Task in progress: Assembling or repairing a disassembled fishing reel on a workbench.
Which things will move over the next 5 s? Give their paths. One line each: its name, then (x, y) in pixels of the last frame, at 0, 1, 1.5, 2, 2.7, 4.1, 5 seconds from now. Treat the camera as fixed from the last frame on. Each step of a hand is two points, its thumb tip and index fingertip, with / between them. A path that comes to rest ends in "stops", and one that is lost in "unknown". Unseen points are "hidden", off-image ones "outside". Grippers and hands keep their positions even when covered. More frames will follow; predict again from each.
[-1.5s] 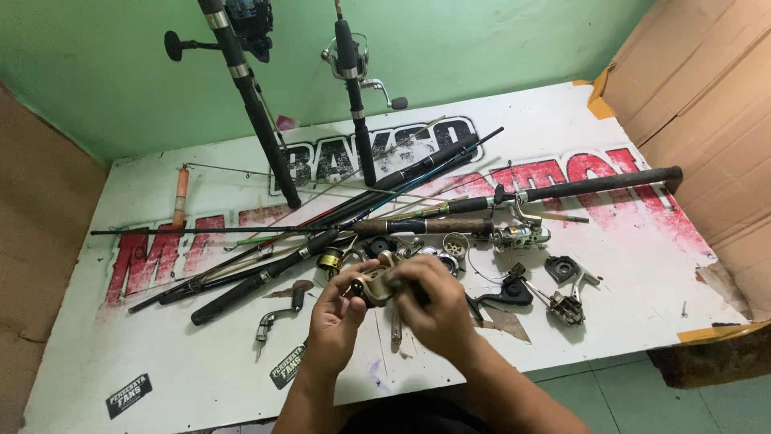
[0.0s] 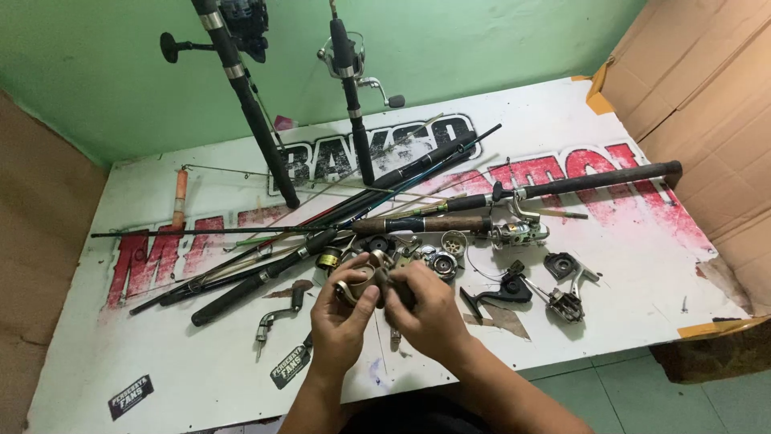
left hand: (375, 293)/(369, 277) (381, 297)/(376, 281) (380, 296)/(373, 281) (348, 286)/(351, 267) (351, 280)/(348, 264) (370, 293)/(362, 264) (363, 295)/(355, 264)
right hand: (390, 292)/(394, 281) (395, 280)/(401, 268) (394, 284)/(398, 270) (400, 278)/(396, 271) (398, 278)/(402, 264) (392, 292)/(391, 275) (395, 288)/(390, 275)

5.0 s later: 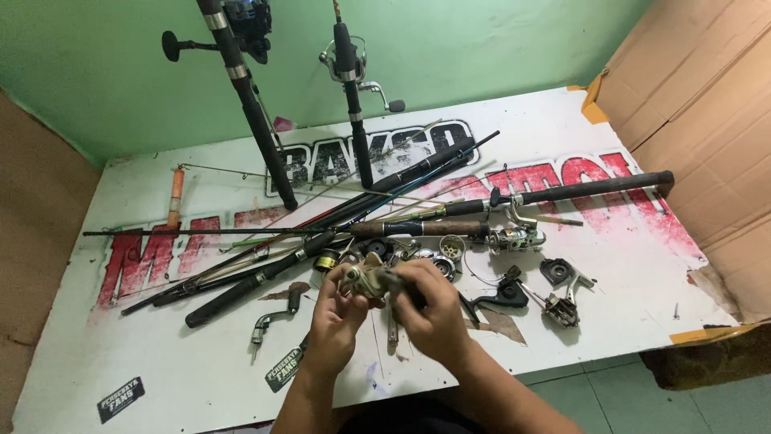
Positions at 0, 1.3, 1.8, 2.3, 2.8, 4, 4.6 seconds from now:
dark grey cleaning rag: (402, 289) (401, 293) (408, 287) (407, 288) (401, 292) (404, 293) (397, 306)

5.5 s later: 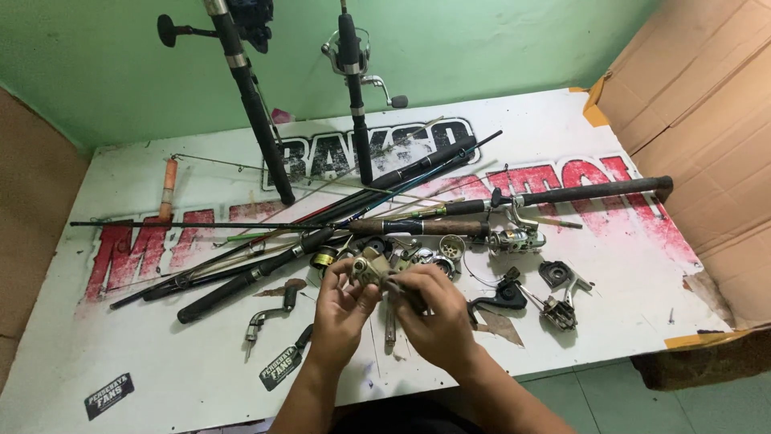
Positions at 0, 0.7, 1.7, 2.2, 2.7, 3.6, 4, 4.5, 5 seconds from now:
dark grey cleaning rag: (405, 295) (410, 283) (414, 282) (411, 282) (412, 282) (411, 285) (412, 281) (399, 298) (402, 300)
left hand: (373, 289)/(363, 264) (372, 292)/(362, 270) (372, 294)/(363, 266) (371, 294)/(361, 266) (371, 295)/(361, 266) (387, 297)/(379, 265) (388, 304)/(378, 262) (380, 290)/(366, 256) (379, 294)/(363, 263)
right hand: (396, 297)/(398, 278) (404, 283)/(407, 270) (398, 285)/(406, 272) (398, 285)/(406, 274) (399, 286)/(404, 273) (405, 280)/(406, 272) (407, 281)/(409, 270) (391, 306)/(395, 297) (392, 303)/(394, 291)

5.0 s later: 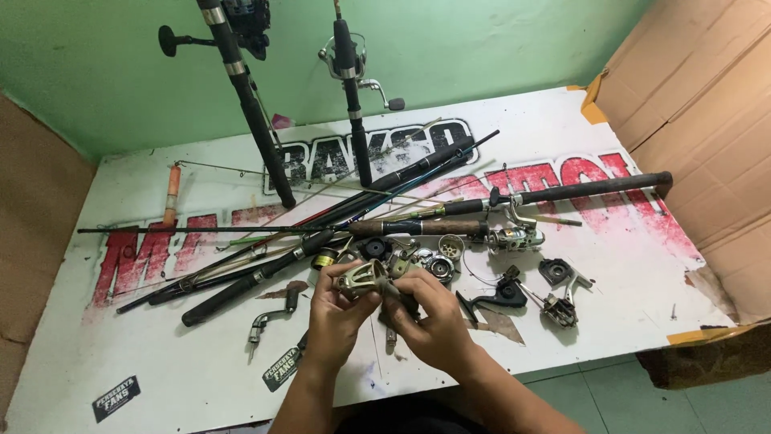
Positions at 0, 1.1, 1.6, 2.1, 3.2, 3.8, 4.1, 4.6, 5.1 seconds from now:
dark grey cleaning rag: (399, 299) (400, 293) (400, 294) (394, 293) (397, 295) (388, 284) (394, 282) (401, 290) (400, 300)
left hand: (377, 294)/(361, 264) (373, 291)/(361, 264) (371, 291)/(362, 264) (353, 283)/(360, 267) (355, 284)/(361, 272) (355, 286)/(367, 270) (358, 290)/(369, 268) (381, 301)/(378, 270) (378, 306)/(373, 274)
right hand: (389, 303)/(390, 290) (390, 299)/(393, 285) (392, 299)/(392, 286) (390, 301)/(393, 287) (395, 302)/(396, 289) (391, 295)/(387, 276) (400, 290)/(399, 271) (402, 292)/(400, 275) (397, 314)/(397, 296)

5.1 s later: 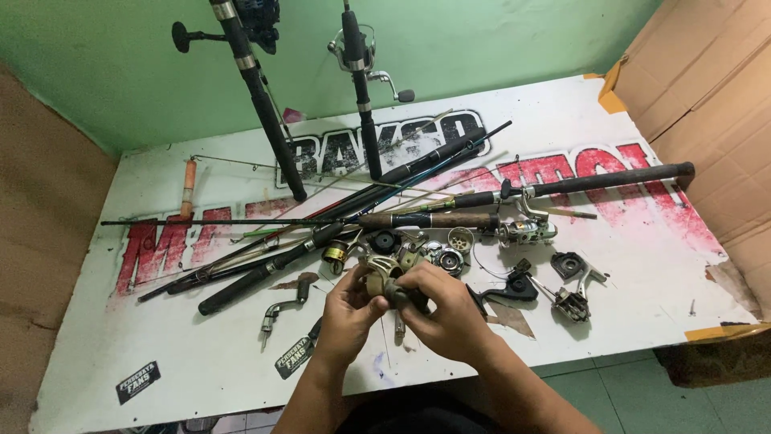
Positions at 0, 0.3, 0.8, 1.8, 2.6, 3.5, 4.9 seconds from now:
gold fishing reel rotor: (378, 275) (377, 271) (378, 271) (375, 272) (373, 258) (371, 258) (373, 265)
left hand: (384, 298)/(380, 267) (377, 288)/(380, 265) (381, 290)/(379, 267) (379, 293)/(376, 265) (376, 277)/(371, 251) (376, 277)/(374, 256) (380, 285)/(375, 261)

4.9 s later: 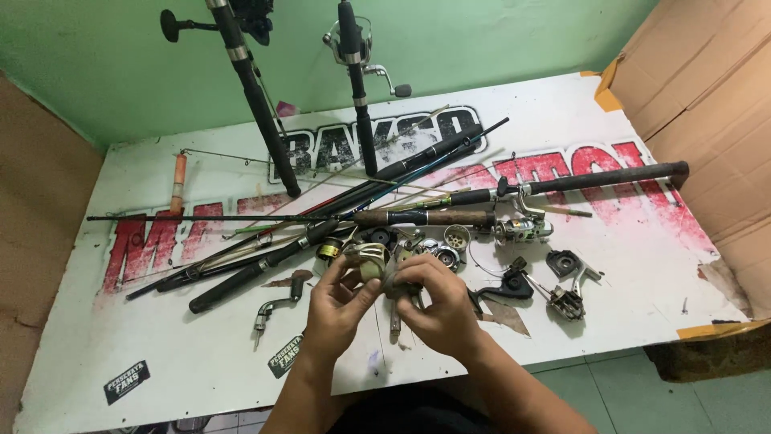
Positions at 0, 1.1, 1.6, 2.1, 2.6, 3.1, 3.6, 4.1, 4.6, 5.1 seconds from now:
left hand: (378, 282)/(373, 258) (362, 277)/(364, 252) (369, 283)/(374, 258) (367, 288)/(371, 261) (365, 284)/(367, 256) (379, 290)/(376, 262) (377, 284)/(371, 256) (378, 287)/(373, 257) (380, 286)/(375, 257) (366, 282)/(370, 258)
right hand: (401, 298)/(401, 279) (403, 293)/(401, 276) (405, 285)/(403, 266) (409, 274)/(407, 261) (400, 298)/(398, 283) (401, 294)/(399, 274) (396, 307)/(397, 287) (393, 304)/(393, 287) (397, 292)/(396, 276) (404, 283)/(403, 267)

